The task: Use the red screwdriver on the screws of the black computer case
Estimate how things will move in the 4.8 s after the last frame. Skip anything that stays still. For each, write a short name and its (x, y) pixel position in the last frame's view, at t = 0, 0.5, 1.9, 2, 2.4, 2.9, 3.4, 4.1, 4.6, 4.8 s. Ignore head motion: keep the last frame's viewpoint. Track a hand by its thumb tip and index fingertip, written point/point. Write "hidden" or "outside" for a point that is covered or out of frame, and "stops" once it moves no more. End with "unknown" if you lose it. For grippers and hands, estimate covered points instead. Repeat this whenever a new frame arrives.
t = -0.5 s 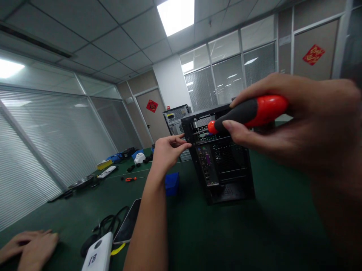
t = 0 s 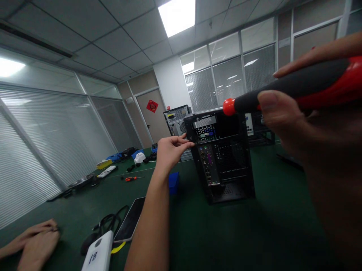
red and black screwdriver: (257, 94) (275, 68) (243, 98) (247, 96) (262, 93) (263, 99) (260, 99) (250, 105) (244, 106) (244, 107)
left hand: (194, 143)/(190, 144) (198, 143)/(194, 143) (181, 132)/(182, 141) (182, 131)/(182, 145) (190, 137)/(183, 144) (189, 144)/(192, 141) (186, 138)/(184, 148) (191, 150)/(189, 149) (190, 147)/(194, 144) (191, 148)/(194, 143)

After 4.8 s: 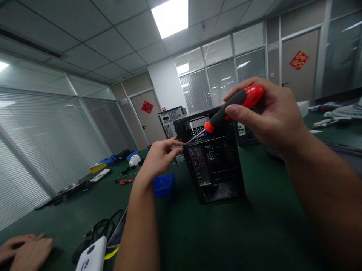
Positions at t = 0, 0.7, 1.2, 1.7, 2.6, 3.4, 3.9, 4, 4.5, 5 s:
red and black screwdriver: (227, 112) (227, 113) (224, 116) (225, 118) (221, 122) (217, 122) (219, 119) (223, 115) (227, 110) (216, 122)
left hand: (183, 150)/(187, 145) (183, 148)/(186, 146) (183, 150)/(185, 148) (184, 151)/(185, 151) (184, 154)/(187, 152) (183, 154)/(185, 154) (185, 157)/(184, 143) (184, 154)/(178, 137) (184, 145)/(176, 127) (184, 145)/(176, 127)
right hand: (225, 111)/(227, 102) (225, 114)/(227, 103) (222, 118)/(223, 106) (219, 122)/(227, 111) (211, 137)/(218, 117) (218, 133)/(212, 108) (221, 130)/(215, 105) (224, 127)/(221, 98) (227, 125)/(227, 93) (216, 135)/(213, 108)

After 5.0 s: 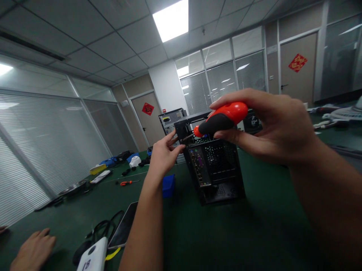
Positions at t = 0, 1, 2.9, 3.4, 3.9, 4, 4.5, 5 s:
red and black screwdriver: (216, 123) (192, 155) (189, 168) (177, 170) (189, 169) (180, 160) (165, 171) (166, 170)
left hand: (185, 146)/(177, 128) (183, 144)/(183, 134) unknown
right hand: (216, 135)/(213, 110) (193, 161)/(175, 143) (176, 162)/(178, 152) (175, 196)/(135, 179) (168, 201)/(165, 160) (177, 202)/(165, 149) (230, 105)/(220, 108) (196, 136)/(190, 119)

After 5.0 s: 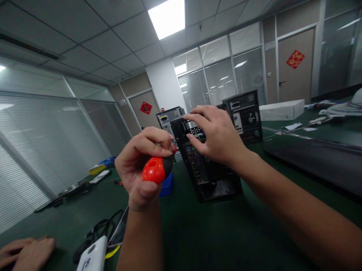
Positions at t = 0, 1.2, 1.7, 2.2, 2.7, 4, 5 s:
red and black screwdriver: (158, 168) (160, 169) (169, 176) (163, 171) (146, 176) (137, 161) (160, 169)
left hand: (159, 181)/(169, 162) (116, 191)/(181, 158) (182, 210)/(174, 168) (145, 192)/(182, 160) (119, 207)/(155, 169) (58, 174)/(151, 160) (157, 206)/(165, 157)
right hand: (193, 135)/(186, 117) (172, 128)/(181, 118) stops

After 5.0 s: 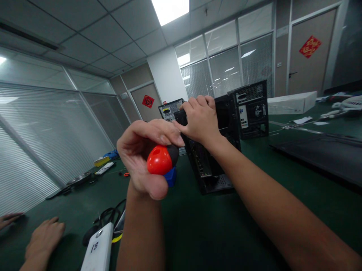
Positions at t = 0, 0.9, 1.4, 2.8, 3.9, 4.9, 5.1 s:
red and black screwdriver: (163, 158) (160, 162) (167, 157) (162, 154) (163, 161) (154, 174) (157, 171)
left hand: (160, 199)/(169, 146) (183, 205)/(179, 158) (163, 196)/(168, 144) (149, 176)/(176, 146) unknown

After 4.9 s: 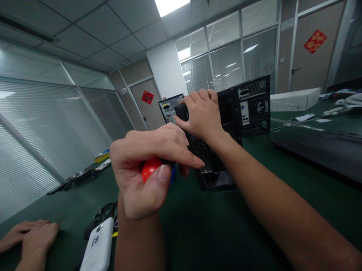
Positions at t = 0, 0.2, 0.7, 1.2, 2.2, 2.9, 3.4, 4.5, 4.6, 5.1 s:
red and black screwdriver: (153, 169) (156, 166) (171, 156) (188, 161) (136, 145) (118, 123) (111, 146) (149, 148) (152, 153) (134, 154)
left hand: (184, 165)/(207, 169) (190, 159)/(209, 162) unknown
right hand: (176, 115)/(185, 105) (176, 115)/(185, 104) (180, 110)/(185, 105) (179, 111)/(184, 104) (175, 116)/(184, 105) stops

